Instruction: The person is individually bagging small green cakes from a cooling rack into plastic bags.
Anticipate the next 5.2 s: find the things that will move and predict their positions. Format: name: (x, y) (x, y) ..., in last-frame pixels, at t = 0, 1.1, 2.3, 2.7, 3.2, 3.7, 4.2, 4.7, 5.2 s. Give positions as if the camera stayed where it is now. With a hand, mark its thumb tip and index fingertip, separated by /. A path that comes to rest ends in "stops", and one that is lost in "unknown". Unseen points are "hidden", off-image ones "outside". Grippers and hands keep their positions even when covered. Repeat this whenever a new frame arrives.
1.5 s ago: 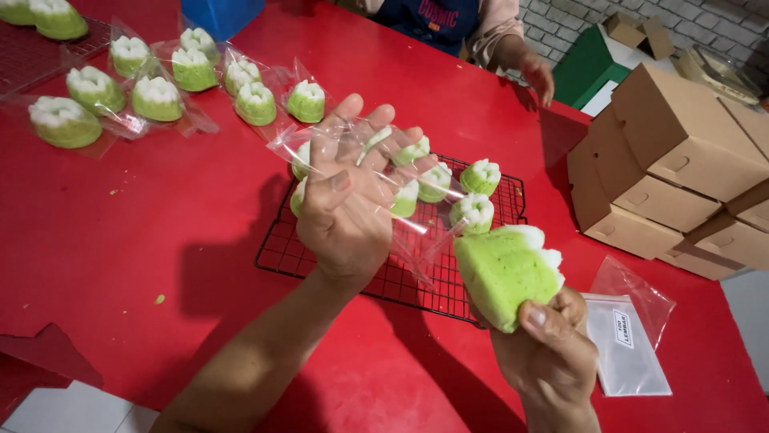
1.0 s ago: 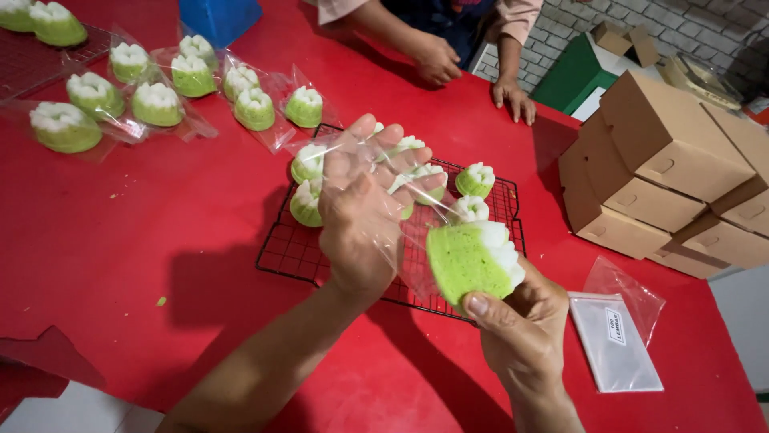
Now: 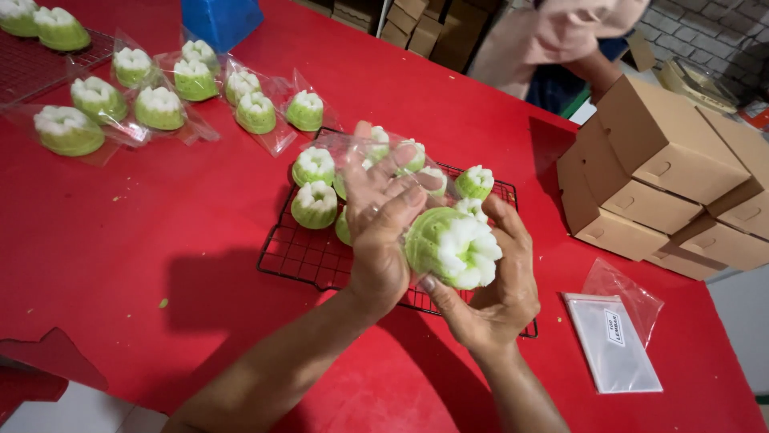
small green and white cake: (453, 248) (493, 203) (485, 211) (505, 210) (500, 207) (507, 206) (512, 202) (502, 204) (493, 200)
clear plastic cake bag: (390, 198) (466, 150) (472, 154) (481, 152) (480, 151) (495, 153) (507, 150) (490, 150) (484, 152)
left hand: (416, 191)/(371, 130) (475, 220)/(462, 180) (446, 182)/(451, 172) (476, 199)/(476, 201) (485, 196)/(487, 190) (503, 205)/(506, 199) (517, 234)/(527, 208) (488, 234)/(498, 195) (487, 235)/(496, 203)
right hand: (426, 276)/(482, 229) (475, 230)/(492, 197) (450, 231)/(506, 199) (469, 226)/(531, 195) (465, 227)/(526, 188) (478, 216)/(531, 186) (482, 222)/(521, 196) (473, 232)/(496, 200) (469, 224)/(489, 206)

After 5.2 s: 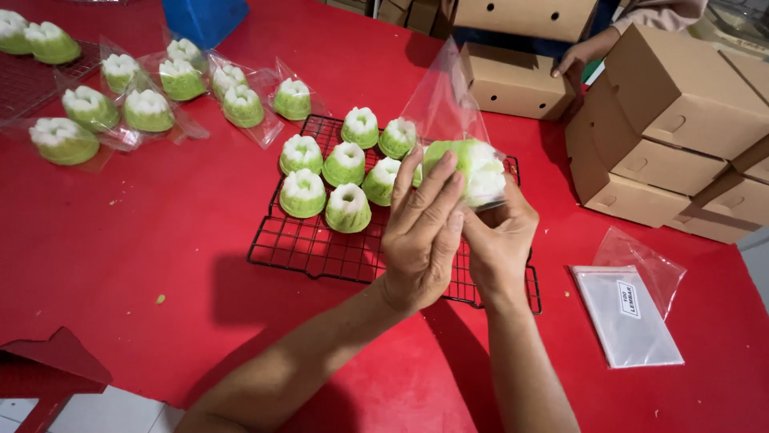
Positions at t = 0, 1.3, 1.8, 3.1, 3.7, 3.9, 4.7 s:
small green and white cake: (466, 173) (439, 174) (464, 180) (455, 176) (456, 173) (458, 175) (434, 176)
clear plastic cake bag: (452, 123) (432, 141) (460, 160) (451, 151) (462, 162) (463, 164) (435, 161)
left hand: (457, 211)/(464, 176) (466, 219)/(473, 192) (364, 177)/(321, 144) (437, 204)/(437, 151) (462, 230)/(476, 187) (462, 233)/(479, 191) (448, 196)/(409, 150)
right hand: (447, 201)/(468, 180) (453, 212)/(445, 204) (475, 206)/(454, 171) (436, 207)/(466, 160) (449, 200)/(478, 159) (449, 196)/(479, 154) (468, 189)/(464, 185)

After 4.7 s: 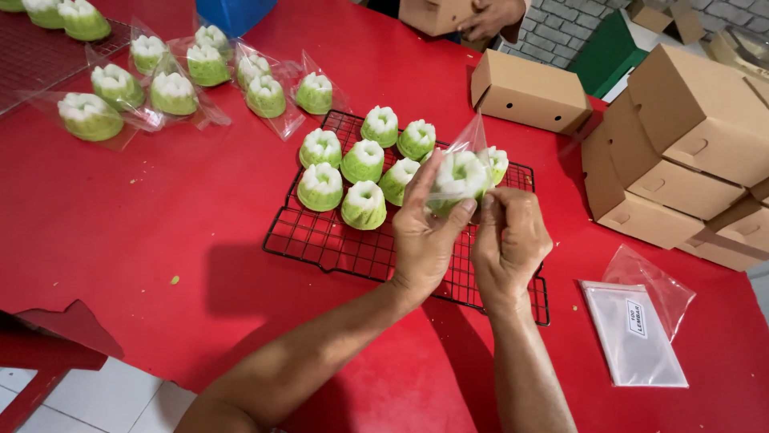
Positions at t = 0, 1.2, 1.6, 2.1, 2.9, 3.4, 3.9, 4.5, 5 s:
small green and white cake: (459, 180) (473, 177) (466, 186) (418, 159) (486, 184) (473, 193) (480, 187) (472, 179) (479, 179)
clear plastic cake bag: (461, 166) (479, 167) (474, 181) (421, 151) (490, 174) (480, 182) (485, 192) (475, 167) (487, 176)
left hand: (472, 202)/(436, 153) (510, 238)/(504, 178) (392, 163)/(425, 169) (364, 145)/(393, 137) (420, 155)/(444, 150) (449, 123)/(463, 127) (489, 137)/(484, 111) (489, 233)/(505, 189) (504, 244)/(493, 163)
right hand: (493, 196)/(489, 192) (468, 203)/(492, 178) (478, 200)/(490, 171) (466, 211)/(470, 198) (487, 206)/(509, 168) (470, 220)/(495, 166) (463, 218)/(486, 167) (461, 207)/(490, 170) (465, 213)/(486, 164)

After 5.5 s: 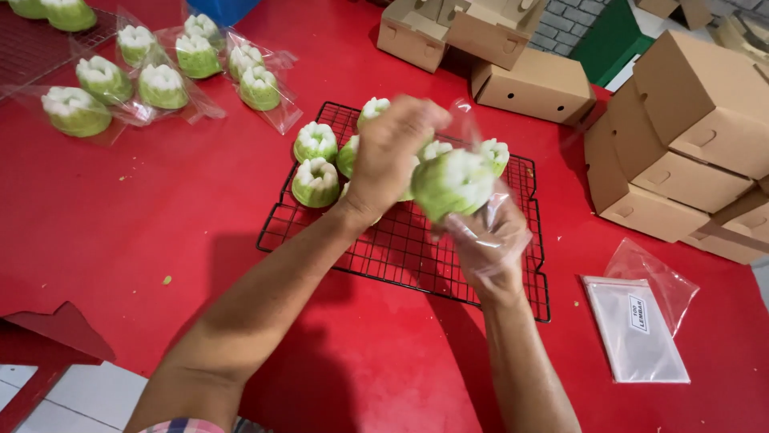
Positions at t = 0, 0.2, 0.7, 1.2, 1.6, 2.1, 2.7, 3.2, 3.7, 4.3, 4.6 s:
small green and white cake: (453, 185) (477, 173) (472, 178) (476, 191) (464, 199) (448, 194) (425, 187) (410, 185) (345, 153) (236, 91) (221, 81)
clear plastic cake bag: (469, 192) (481, 167) (478, 169) (487, 185) (476, 199) (453, 199) (426, 177) (411, 190) (343, 146) (235, 89) (219, 79)
left hand: (424, 113)/(444, 122) (405, 137)/(436, 144) (423, 143)/(440, 145) (429, 142)/(434, 163) (400, 102)/(447, 132) (446, 158)/(453, 104) (431, 252)/(411, 184) (419, 252)/(431, 211) (348, 195)/(350, 159) (229, 97)/(232, 87) (221, 91)/(227, 81)
right hand: (453, 213)/(467, 164) (480, 199)/(475, 162) (480, 200)/(463, 171) (509, 208)/(453, 188) (447, 222)/(471, 178) (418, 227)/(460, 175) (414, 222)/(453, 165) (406, 211)/(435, 164) (369, 211)/(391, 150) (425, 287)/(427, 251) (443, 307)/(444, 274)

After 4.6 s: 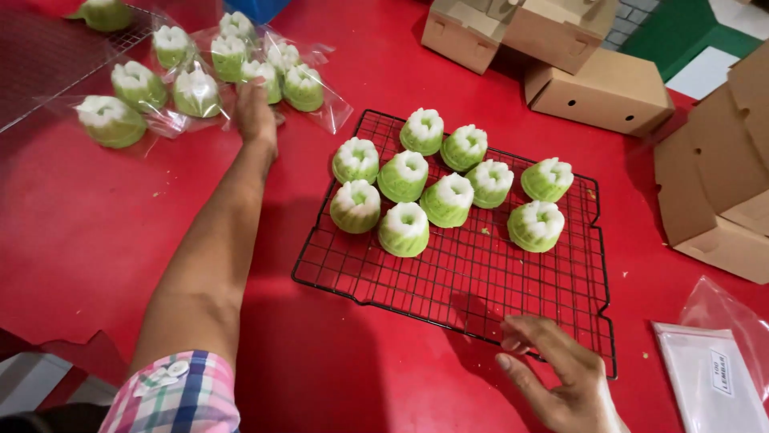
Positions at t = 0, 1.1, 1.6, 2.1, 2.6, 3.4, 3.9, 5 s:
small green and white cake: (260, 82) (363, 148) hidden hidden hidden hidden hidden hidden
clear plastic cake bag: (257, 79) (360, 158) hidden hidden hidden hidden hidden hidden
labelled stack of plastic bags: (711, 379) (711, 379) (711, 379) (679, 420) outside outside outside outside
clear outer wrapper with sticker: (729, 321) (729, 321) (756, 352) (710, 364) (746, 388) (639, 292) (617, 294) (617, 294)
left hand: (258, 91)/(264, 81) (678, 396)/(681, 386) outside outside outside/(657, 381) (605, 352)/(609, 345) outside/(631, 396) (617, 411)/(631, 402)
right hand: (502, 359)/(504, 320) (752, 376)/outside (695, 380)/(733, 368) (728, 394)/(746, 382) outside (649, 313)/(666, 303) outside/(692, 395) outside/(658, 426)

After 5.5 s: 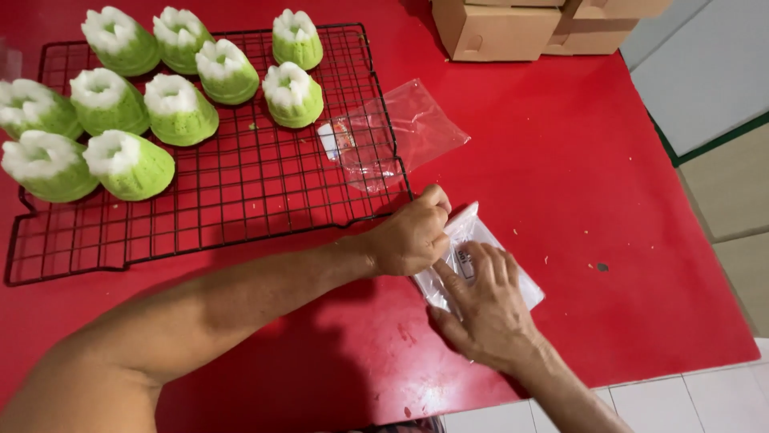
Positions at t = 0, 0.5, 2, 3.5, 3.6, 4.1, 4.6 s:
labelled stack of plastic bags: (478, 271) (485, 286) (474, 301) (485, 301) (491, 295) (513, 286) (518, 284)
left hand: (444, 238)/(439, 243) (435, 270)/(431, 262) (421, 276)/(423, 283) (441, 264)/(434, 266) (451, 256)/(442, 256) (480, 269)/(464, 248) (463, 252)/(467, 243)
right hand: (438, 303)/(440, 256) (446, 289)/(446, 267) (459, 311)/(473, 322) (474, 268)/(481, 234) (481, 258)/(489, 227) (490, 246)/(497, 218) (497, 247)/(515, 213)

